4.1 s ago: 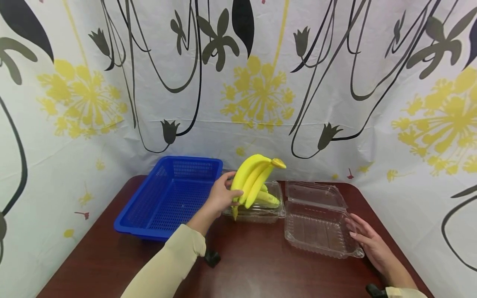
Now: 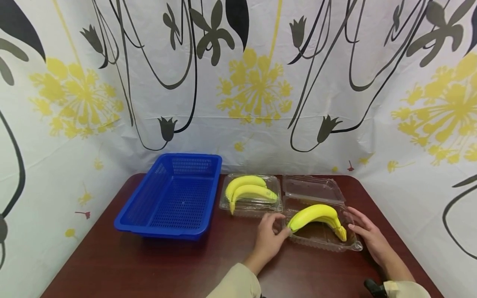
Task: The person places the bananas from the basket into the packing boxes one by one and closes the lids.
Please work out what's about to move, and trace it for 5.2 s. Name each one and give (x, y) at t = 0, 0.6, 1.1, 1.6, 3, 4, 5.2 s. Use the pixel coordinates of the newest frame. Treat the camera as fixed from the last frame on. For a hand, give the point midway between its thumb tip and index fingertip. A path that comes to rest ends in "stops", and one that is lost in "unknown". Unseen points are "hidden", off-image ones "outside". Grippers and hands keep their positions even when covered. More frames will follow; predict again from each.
right hand: (352, 215) (357, 209) (353, 197) (352, 191) (360, 192) (355, 205) (357, 213)

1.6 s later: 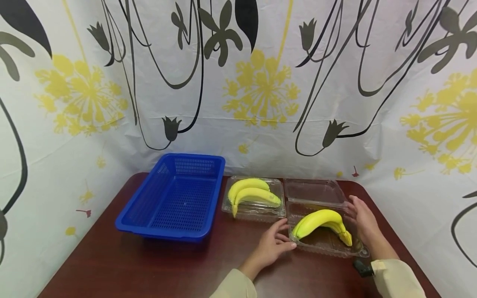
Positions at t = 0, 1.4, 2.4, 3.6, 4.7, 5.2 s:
right hand: (358, 197) (366, 198) (361, 212) (363, 220) (370, 226) (368, 229)

